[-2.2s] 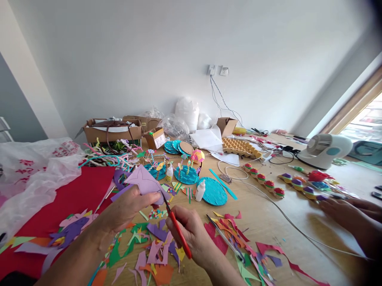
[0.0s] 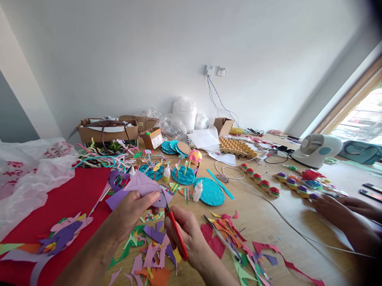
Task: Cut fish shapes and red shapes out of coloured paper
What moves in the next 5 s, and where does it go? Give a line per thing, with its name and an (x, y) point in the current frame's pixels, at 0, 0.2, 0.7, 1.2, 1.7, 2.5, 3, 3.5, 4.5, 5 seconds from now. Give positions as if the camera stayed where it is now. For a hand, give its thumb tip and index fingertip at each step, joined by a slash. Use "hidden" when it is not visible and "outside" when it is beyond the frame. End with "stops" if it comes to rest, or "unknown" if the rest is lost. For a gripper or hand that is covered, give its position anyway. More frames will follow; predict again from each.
light purple paper fish: (146, 187) (145, 187) (145, 188) (146, 189) (146, 189) (145, 190) (147, 190) (148, 191) (154, 192) (154, 193)
right hand: (160, 215)/(172, 232) (160, 215)/(173, 233) (159, 219)/(168, 233) (161, 216)/(171, 235) (158, 224)/(173, 237) (158, 226)/(172, 238) (158, 223)/(172, 237) (162, 223)/(173, 236) (161, 219)/(172, 234) (162, 220)/(176, 237)

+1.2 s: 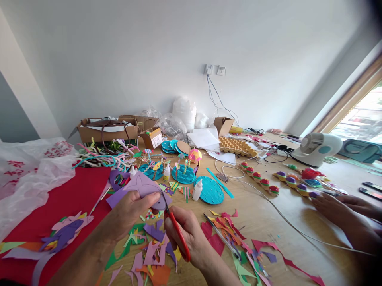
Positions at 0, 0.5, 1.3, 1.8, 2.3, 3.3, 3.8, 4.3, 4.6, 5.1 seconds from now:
light purple paper fish: (146, 188) (146, 188) (145, 188) (146, 188) (147, 189) (154, 191) (154, 191) (151, 192) (151, 193) (152, 196)
right hand: (161, 214)/(171, 233) (158, 222)/(173, 234) (158, 224)/(172, 236) (158, 221)/(172, 235) (161, 221)/(173, 234) (161, 217)/(172, 232) (162, 218)/(175, 235) (163, 224)/(174, 236) stops

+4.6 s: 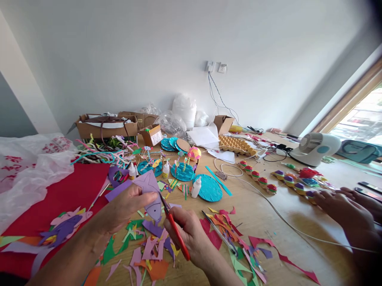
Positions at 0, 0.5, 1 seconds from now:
light purple paper fish: (150, 189) (151, 192) (152, 197)

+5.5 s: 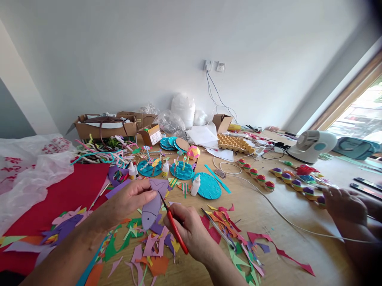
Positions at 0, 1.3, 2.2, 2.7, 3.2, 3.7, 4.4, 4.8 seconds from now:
light purple paper fish: hidden (162, 195) (165, 193) (166, 194) (167, 195) (167, 196) (168, 197) (168, 204)
right hand: (161, 215)/(173, 228) (159, 200)/(164, 215) (158, 197)/(163, 214) (160, 200)/(164, 216) (159, 202)/(165, 219) (158, 204)/(167, 221) (160, 203)/(169, 221) unknown

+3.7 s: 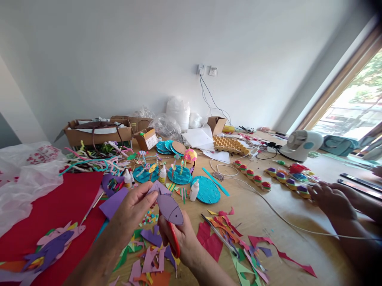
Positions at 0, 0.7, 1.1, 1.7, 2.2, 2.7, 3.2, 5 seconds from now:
red-handled scissors: (173, 233) (173, 235) (175, 241) (176, 250) (178, 261) (175, 242) (190, 215) (169, 200)
light purple paper fish: (167, 206) (168, 207) (169, 215) (169, 221) (170, 231) (153, 248) (156, 237) hidden
left hand: (159, 191)/(156, 202) (160, 193)/(155, 205) (161, 196)/(156, 208) (163, 200)/(158, 213) (165, 209)/(158, 223) (149, 223)/(144, 232) (157, 228)/(153, 228) unknown

